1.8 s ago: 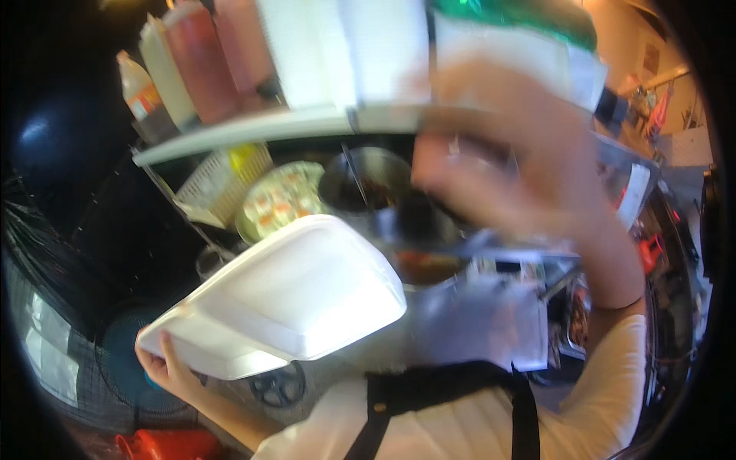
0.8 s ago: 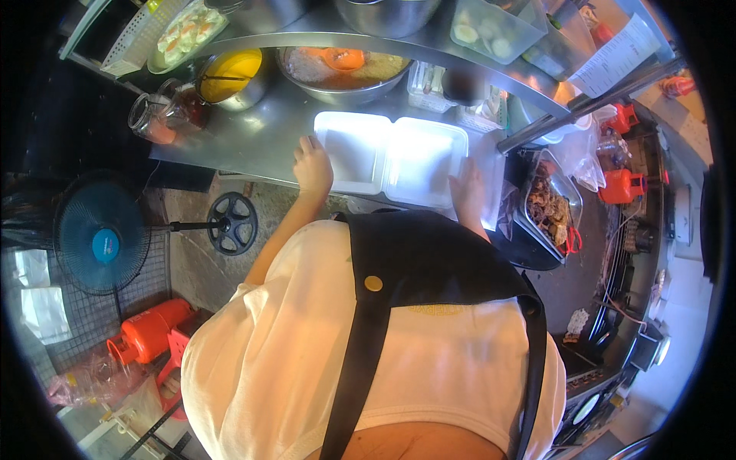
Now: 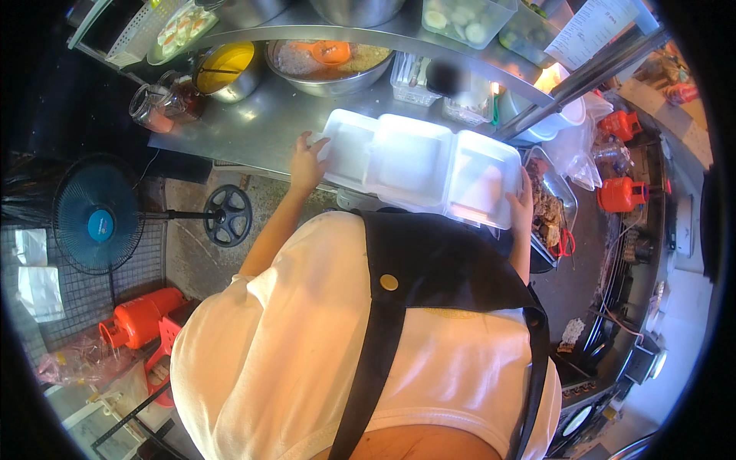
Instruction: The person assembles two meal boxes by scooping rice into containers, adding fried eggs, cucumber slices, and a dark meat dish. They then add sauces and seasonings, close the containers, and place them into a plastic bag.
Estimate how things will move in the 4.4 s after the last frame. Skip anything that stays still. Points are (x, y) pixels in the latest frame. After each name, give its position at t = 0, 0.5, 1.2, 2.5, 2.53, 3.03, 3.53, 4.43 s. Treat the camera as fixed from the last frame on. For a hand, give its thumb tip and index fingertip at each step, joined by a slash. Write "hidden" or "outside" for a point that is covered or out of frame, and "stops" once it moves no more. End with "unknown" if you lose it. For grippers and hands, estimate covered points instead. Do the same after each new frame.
white foam clamshell box: (449, 171) (427, 166) (397, 153) stops
white foam clamshell box: (370, 155) (332, 147) stops
orange plastic rice scoop: (330, 52) (330, 52) hidden (343, 63) (342, 64) (337, 54) (335, 69) hidden
left hand: (324, 161)/(327, 139) (290, 113)/(291, 95) (314, 41)/(310, 38) (335, 77)/(329, 78) (336, 76)/(331, 77) (322, 47)/(319, 56) (312, 71)/(309, 82) (315, 51)/(323, 44)
right hand: (509, 197)/(522, 168) (442, 187)/(466, 156) (367, 94)/(393, 87) (370, 77)/(392, 61) (369, 76)/(392, 60) (361, 158)/(410, 128) (351, 181)/(406, 149) (371, 130)/(407, 113)

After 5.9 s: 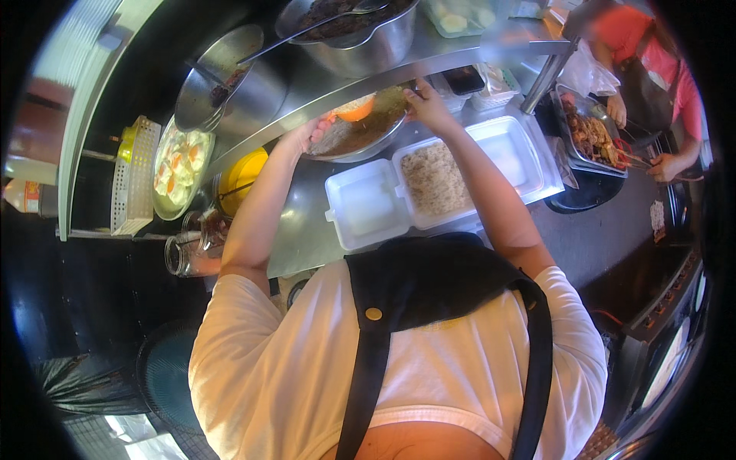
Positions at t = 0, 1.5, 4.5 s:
orange plastic rice scoop: (354, 108) (343, 179) (345, 116)
left hand: (330, 109)/(329, 118) (319, 215)/(320, 196) (327, 133)/(325, 130)
right hand: (403, 91)/(410, 72) (484, 194)/(487, 180) unknown

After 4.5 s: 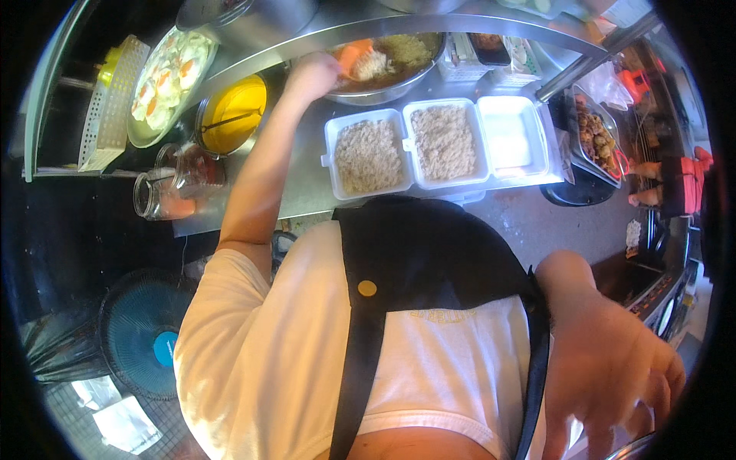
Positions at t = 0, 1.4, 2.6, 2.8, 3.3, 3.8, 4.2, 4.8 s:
orange plastic rice scoop: (358, 59) (354, 138) (379, 70) stops
left hand: (337, 72)/(334, 69) (324, 177)/(328, 157) (406, 168)/(398, 155) (415, 195)/(411, 183) (419, 219)/(413, 217) (404, 214)/(398, 216) (478, 161)/(477, 152) (382, 181)/(402, 191)

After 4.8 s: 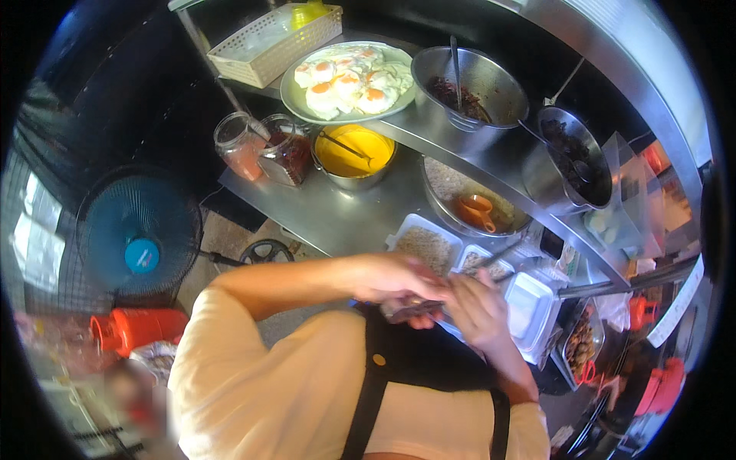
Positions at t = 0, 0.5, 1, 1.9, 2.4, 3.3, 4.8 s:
metal tongs: (449, 287) (268, 129) (255, 87) (269, 92) (273, 103) (282, 98) (329, 158)
fried egg: (324, 99) (324, 99) (324, 99) (328, 98) (330, 97) (327, 98) (429, 252)
left hand: (447, 295)/(445, 307) (232, 173)/(223, 150) (221, 108)/(221, 93) (220, 104)/(233, 83) (225, 125)/(234, 102) (243, 113)/(244, 98) (275, 178)/(273, 155)
right hand: (451, 303)/(446, 288) (435, 268)/(429, 252) (498, 318)/(502, 304) (498, 327)/(502, 313) (502, 333)/(506, 319) (498, 332)/(501, 321) (508, 359)/(509, 355)

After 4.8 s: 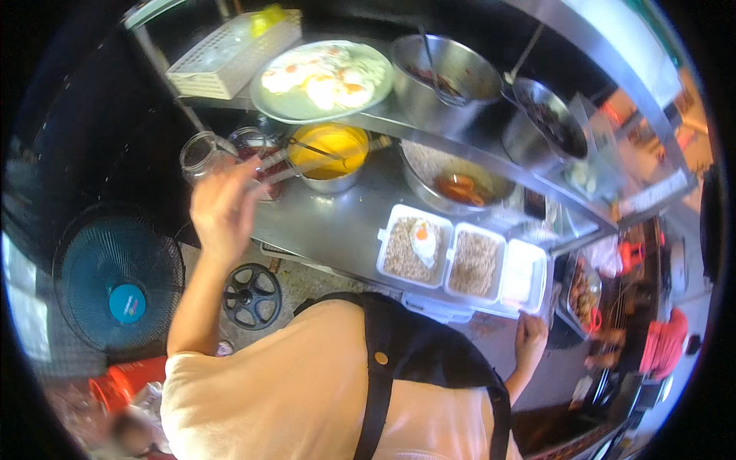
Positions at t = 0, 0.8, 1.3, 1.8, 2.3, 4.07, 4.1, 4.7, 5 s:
metal tongs: (316, 158) (260, 100) (268, 87) (389, 194) (453, 263) (436, 271) (439, 271) (546, 234) (538, 236)
fried egg: (328, 90) (313, 76) (315, 78) (446, 196) (477, 249) (481, 254) stops
bunch of cucumber slices: hidden hidden hidden hidden hidden (589, 127) (599, 131) (596, 232) (572, 230)
left hand: (260, 189)/(256, 164) (222, 131)/(220, 114) (218, 121)/(216, 108) (334, 204)/(336, 188) (419, 274)/(427, 260) (406, 292)/(403, 274) (407, 292)/(405, 274) (516, 261)/(512, 238) (507, 257)/(507, 247)
right hand: (525, 319)/(524, 316) (517, 316)/(516, 307) (515, 314)/(515, 304) (539, 311)/(539, 301) (572, 337)/(573, 331) (598, 142)/(597, 125) (605, 142)/(605, 126) (614, 246)/(617, 225) (589, 243)/(591, 226)

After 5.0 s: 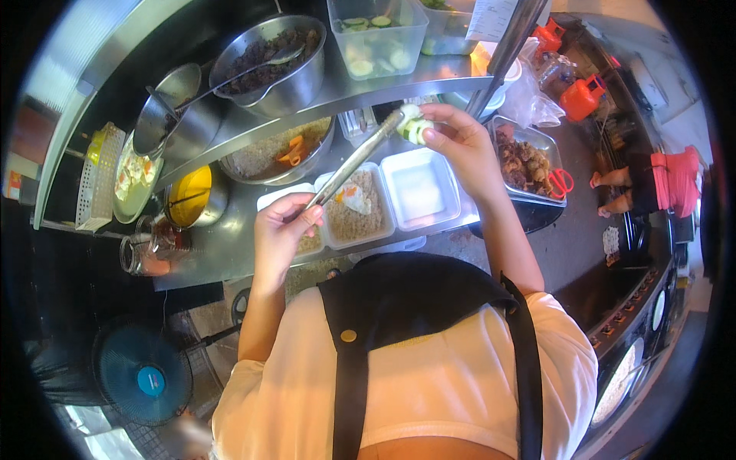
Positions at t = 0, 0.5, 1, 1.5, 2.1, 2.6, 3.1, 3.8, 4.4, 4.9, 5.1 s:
metal tongs: (354, 164) (338, 200) (343, 201) (328, 215) (275, 230) (276, 238) (277, 242) (254, 250) (245, 240) (230, 248) (218, 255)
bunch of cucumber slices: (414, 125) (402, 174) (399, 175) (367, 179) stops
left hand: (318, 210)/(317, 199) (324, 222)/(317, 218) (322, 227)/(320, 220) (303, 244)/(299, 235) (265, 253)/(258, 255) (265, 270)/(256, 266) (270, 275)/(262, 270) (247, 278)/(240, 276) (244, 269)/(230, 261) (228, 101)/(260, 110) (255, 85)/(262, 90)
right hand: (424, 134)/(418, 111) (408, 175)/(407, 165) (395, 175)/(399, 168) (370, 184)/(369, 172) outside (371, 30)/(364, 22) (367, 10)/(368, 7) (314, 203)/(312, 198) (352, 211)/(342, 191) (373, 217)/(363, 201) (387, 224)/(377, 211)

